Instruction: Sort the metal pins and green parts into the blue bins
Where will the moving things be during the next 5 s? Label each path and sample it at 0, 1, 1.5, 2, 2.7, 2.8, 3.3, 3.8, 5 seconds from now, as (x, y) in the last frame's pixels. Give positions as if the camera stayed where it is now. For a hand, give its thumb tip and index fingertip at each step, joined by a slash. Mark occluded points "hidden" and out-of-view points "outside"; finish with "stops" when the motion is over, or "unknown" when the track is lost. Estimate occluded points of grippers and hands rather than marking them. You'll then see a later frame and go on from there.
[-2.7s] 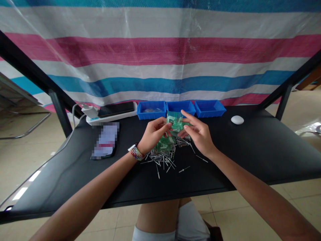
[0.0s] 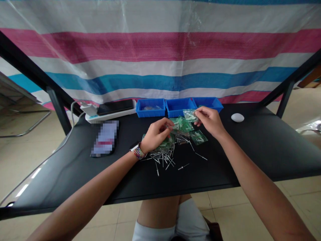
small clear bag of green parts: (190, 115) (175, 124) (176, 126) (174, 125) (176, 119) (176, 120) (188, 107) (206, 104) (206, 104)
small clear bag of green parts: hidden hidden hidden hidden hidden hidden hidden (186, 124) (180, 120)
left hand: (173, 128)/(174, 128) (176, 126)/(170, 128) (175, 126)/(169, 125) (176, 128)/(169, 126) (169, 123)/(169, 126) (169, 124)/(170, 127) (170, 122)/(172, 121) (169, 123)/(170, 124) (172, 122)/(172, 125)
right hand: (194, 112)/(194, 116) (178, 126)/(179, 125) (178, 128)/(178, 125) (178, 128)/(177, 125) (184, 123)/(177, 118) (184, 123)/(177, 117) (195, 112)/(190, 109) (206, 111)/(201, 109) (185, 120)/(188, 104)

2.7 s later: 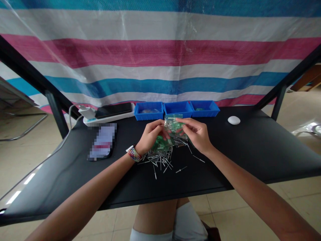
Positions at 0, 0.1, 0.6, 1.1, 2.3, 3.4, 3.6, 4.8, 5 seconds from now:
small clear bag of green parts: (174, 123) (174, 123) (185, 110) (202, 108) (202, 108) (202, 108) (202, 108) hidden hidden
small clear bag of green parts: hidden hidden hidden (184, 127) (178, 123) (173, 126) (174, 126) (189, 108) (204, 104)
left hand: (167, 126)/(167, 129) (167, 127)/(169, 130) (168, 125)/(170, 124) (167, 126)/(169, 127) (170, 125)/(171, 128) (169, 125)/(167, 126) (169, 126)/(167, 127) (168, 124)/(170, 119) (168, 125)/(169, 123)
right hand: (181, 126)/(175, 121) (182, 126)/(175, 120) (192, 115)/(188, 112) (204, 114)/(199, 112) (183, 123)/(186, 107) (179, 125)/(179, 124) (179, 124)/(177, 123) (192, 113)/(197, 108) (207, 105)/(212, 104)

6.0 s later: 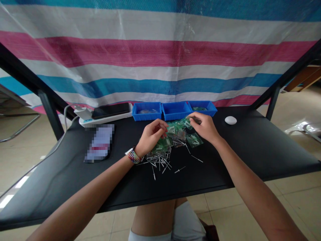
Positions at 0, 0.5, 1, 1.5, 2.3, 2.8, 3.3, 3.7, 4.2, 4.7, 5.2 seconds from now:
small clear bag of green parts: (185, 124) (173, 128) (174, 128) (174, 128) (173, 130) (173, 128) (173, 127) (175, 122) (200, 108) stops
left hand: (168, 129)/(169, 128) (173, 130)/(169, 128) (175, 135)/(170, 129) (175, 137)/(172, 131) (174, 140)/(173, 132) (176, 137)/(169, 133) (170, 129)/(168, 128) (166, 129)/(168, 117) (164, 133)/(170, 131) (166, 135)/(174, 133) (171, 132)/(168, 129)
right hand: (189, 120)/(186, 121) (173, 132)/(173, 123) (174, 137)/(172, 117) (174, 138)/(172, 120) (174, 141)/(171, 125) (173, 133)/(177, 131) (177, 127)/(175, 126) (184, 121)/(181, 118) (203, 113)/(204, 105) (184, 127)/(179, 122) (179, 126)/(175, 124)

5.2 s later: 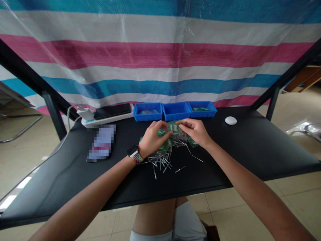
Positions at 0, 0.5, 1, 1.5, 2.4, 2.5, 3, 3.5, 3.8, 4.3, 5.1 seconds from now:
small clear bag of green parts: (174, 128) (172, 128) (171, 127) (171, 125) (172, 127) (172, 128) (173, 127) (202, 103) (201, 108) stops
left hand: (171, 132)/(168, 129) (167, 129)/(165, 131) (163, 127)/(166, 124) (168, 129)/(165, 119) (168, 129)/(167, 125) (168, 129)/(167, 124) (166, 128)/(168, 128) (166, 128)/(167, 128) (166, 129)/(168, 129) (166, 131)/(168, 132) (153, 120)/(155, 121)
right hand: (179, 126)/(176, 124) (175, 129)/(174, 128) (178, 124)/(173, 122) (176, 126)/(178, 113) (174, 129)/(175, 129) (174, 129)/(175, 129) (179, 124)/(176, 124) (204, 111)/(201, 105) (200, 115)/(196, 115) (193, 138)/(194, 135) (194, 131)/(194, 131)

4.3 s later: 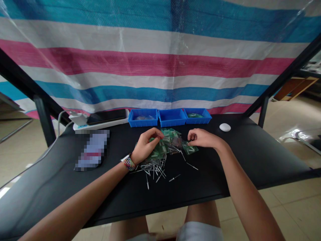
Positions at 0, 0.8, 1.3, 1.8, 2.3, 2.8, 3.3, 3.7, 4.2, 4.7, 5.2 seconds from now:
small clear bag of green parts: (190, 148) (190, 145) (186, 134) (167, 133) (168, 132) (167, 134) (167, 134) (168, 130) (168, 136) (196, 112) (197, 115)
left hand: (161, 137)/(164, 139) (148, 127)/(150, 128) (157, 128)/(158, 130) (164, 134)/(161, 137) (167, 140)/(163, 132) (164, 137)/(162, 135) (160, 132)/(162, 127) (165, 136)/(163, 131) (163, 134)/(164, 132) (156, 137)/(162, 130) (156, 139)/(163, 135)
right hand: (189, 145)/(189, 142) (190, 138)/(190, 138) (185, 127)/(188, 128) (171, 134)/(174, 131) (170, 135)/(173, 135) (170, 134)/(170, 136) (174, 135)/(169, 131) (175, 134)/(170, 128) (171, 133)/(169, 132) (199, 120)/(198, 110) (176, 135)/(174, 132)

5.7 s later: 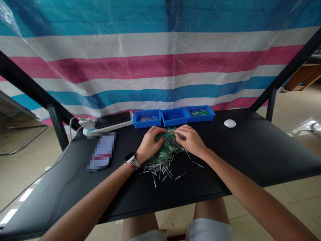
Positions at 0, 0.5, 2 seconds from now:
left hand: (163, 137)/(168, 133) (166, 131)/(164, 135) (170, 138)/(165, 134)

